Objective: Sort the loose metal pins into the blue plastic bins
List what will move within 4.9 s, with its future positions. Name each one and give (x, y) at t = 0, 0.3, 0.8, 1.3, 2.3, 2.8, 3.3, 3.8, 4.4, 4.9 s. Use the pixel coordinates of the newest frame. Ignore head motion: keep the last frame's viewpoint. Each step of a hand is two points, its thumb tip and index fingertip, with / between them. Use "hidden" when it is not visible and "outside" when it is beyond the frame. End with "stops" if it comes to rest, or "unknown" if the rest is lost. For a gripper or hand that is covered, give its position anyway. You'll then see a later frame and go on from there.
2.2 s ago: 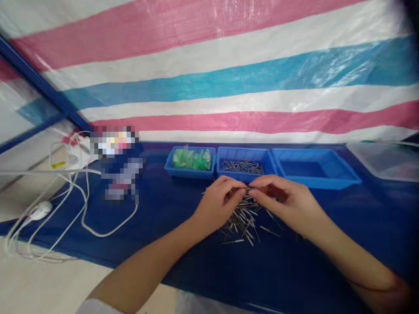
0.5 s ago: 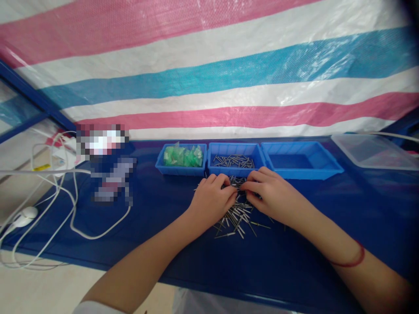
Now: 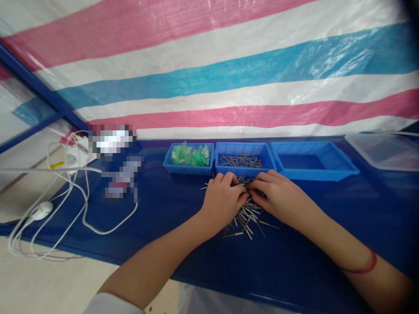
pile of loose metal pins: (245, 214) (245, 214) (245, 214) (245, 214) (245, 214) (245, 214) (245, 214) (245, 214) (245, 214) (238, 207)
metal pin: (248, 189) (248, 191) (246, 182) (244, 180) hidden hidden hidden hidden hidden hidden
left hand: (247, 196)/(243, 195) (246, 197)/(242, 196) (245, 185)/(245, 184) (241, 182)/(242, 180) (227, 171)/(228, 158) (220, 181)/(225, 181) (222, 186)/(228, 182) (208, 185)/(212, 184) (228, 239)/(224, 195) (243, 250)/(236, 197)
right hand: (252, 191)/(254, 195) (252, 192)/(253, 196) (249, 186)/(246, 189) (246, 186)/(246, 184) (267, 167)/(268, 161) (248, 195)/(232, 188) (257, 190)/(250, 193) (283, 175)/(271, 180) (281, 231)/(276, 194) (254, 238)/(248, 196)

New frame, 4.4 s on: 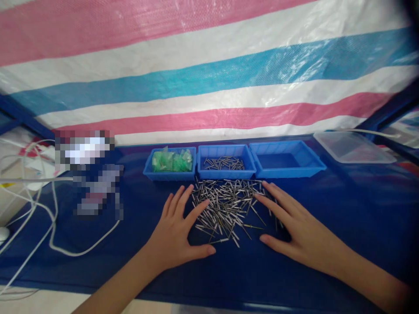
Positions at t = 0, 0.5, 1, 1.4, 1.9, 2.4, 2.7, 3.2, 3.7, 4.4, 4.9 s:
pile of loose metal pins: (226, 207) (221, 215) (225, 217) (223, 211) (221, 207) (225, 209) (225, 209) (226, 214) (227, 219) (230, 214) (230, 214)
left hand: (214, 250)/(208, 203) (228, 260)/(220, 204) (234, 254)/(229, 201) (232, 234)/(226, 196) (230, 229)/(224, 201) (232, 244)/(229, 199) (230, 237)/(228, 201) (225, 251)/(227, 203) (228, 241)/(226, 202) (233, 236)/(231, 210) (231, 229)/(230, 223)
right hand: (265, 235)/(258, 197) (239, 244)/(232, 201) (232, 240)/(225, 196) (230, 229)/(223, 198) (234, 217)/(226, 208) (238, 215)/(229, 208) (238, 214)/(230, 207) (239, 215)/(237, 211) (247, 213)/(238, 207) (244, 221)/(240, 220) (243, 225)/(241, 219)

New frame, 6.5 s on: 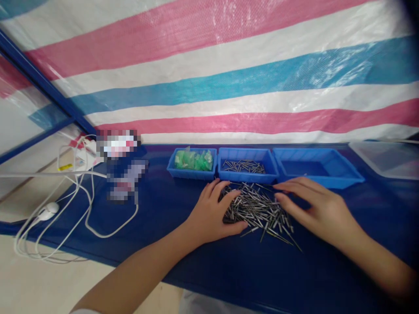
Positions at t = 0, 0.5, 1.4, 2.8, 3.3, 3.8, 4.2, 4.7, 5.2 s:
metal pin: hidden hidden hidden hidden (252, 211) (253, 196) (249, 196) (270, 174) hidden
left hand: (246, 228)/(240, 194) (248, 228)/(244, 193) (257, 197)/(258, 194) (254, 232)/(250, 222) (253, 216)/(249, 213) (247, 203)/(248, 200) (252, 205)/(248, 202) (258, 212)/(254, 189) (261, 233)/(256, 227)
right hand: (279, 199)/(274, 191) (261, 216)/(253, 211) (256, 190)/(253, 189) unknown

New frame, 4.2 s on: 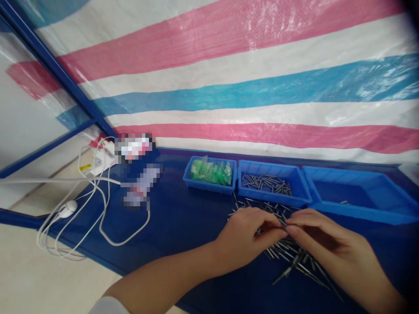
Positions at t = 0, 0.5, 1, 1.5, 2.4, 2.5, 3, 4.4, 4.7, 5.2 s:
metal pin: (284, 224) (312, 202) hidden hidden hidden hidden hidden hidden hidden hidden
metal pin: hidden hidden hidden hidden (275, 221) (276, 219) (302, 204) hidden hidden hidden
left hand: (289, 237)/(282, 231) (298, 248)/(290, 217) (297, 271)/(289, 261) (295, 264)/(282, 253) (275, 225)/(276, 222) (270, 221)/(273, 216) (284, 238)/(280, 218) (290, 262)/(282, 253) (280, 236)/(275, 232) (273, 223)/(271, 211)
right hand: (291, 231)/(291, 229) (331, 218)/(326, 219) (345, 202)/(343, 200) (290, 212)/(285, 210) (273, 235)/(265, 222) (278, 230)/(273, 218) (317, 211)/(314, 207) (296, 214)/(291, 206) (291, 220)/(284, 214) (279, 231)/(266, 220)

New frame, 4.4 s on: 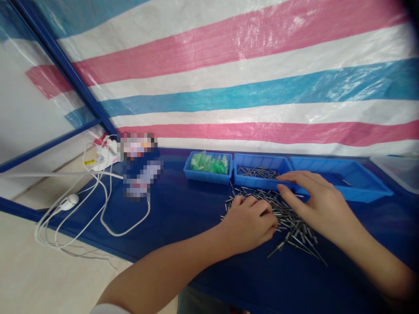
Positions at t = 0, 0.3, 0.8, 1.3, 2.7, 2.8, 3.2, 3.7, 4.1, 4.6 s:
left hand: (279, 230)/(273, 226) (269, 207)/(265, 207) (263, 195)/(261, 187) (262, 190)/(262, 189) (273, 227)/(268, 222) (275, 224)/(269, 221) (261, 198)/(263, 198) (262, 193)/(262, 188) stops
right hand: (281, 187)/(278, 183) (278, 193)/(272, 191) (267, 200)/(258, 196) (263, 200)/(256, 199) (301, 178)/(300, 173) (295, 182)/(293, 179) (269, 204)/(266, 199) (266, 198)/(261, 195) (264, 199)/(257, 196) (272, 197)/(268, 193)

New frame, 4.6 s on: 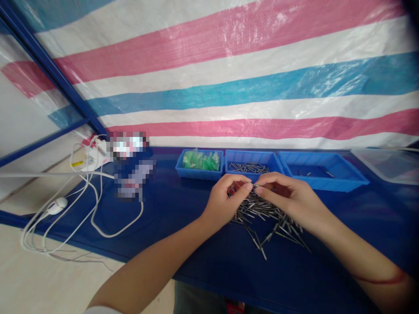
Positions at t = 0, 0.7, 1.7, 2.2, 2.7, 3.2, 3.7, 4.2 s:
metal pin: hidden hidden (249, 189) (254, 186) (256, 184) (272, 174) hidden hidden
left hand: (250, 187)/(251, 184) (259, 239)/(266, 234) (246, 191)/(248, 191) (252, 190)/(253, 186) (250, 186)/(251, 185) (255, 197)/(255, 190) (287, 257)/(290, 247) (273, 230)/(279, 230)
right hand: (258, 191)/(255, 187) (315, 162)/(321, 163) (262, 191)/(259, 189) (257, 194)/(253, 195) (263, 188)/(259, 186) (279, 177)/(278, 179) (307, 163)/(308, 157) (288, 172)/(285, 167)

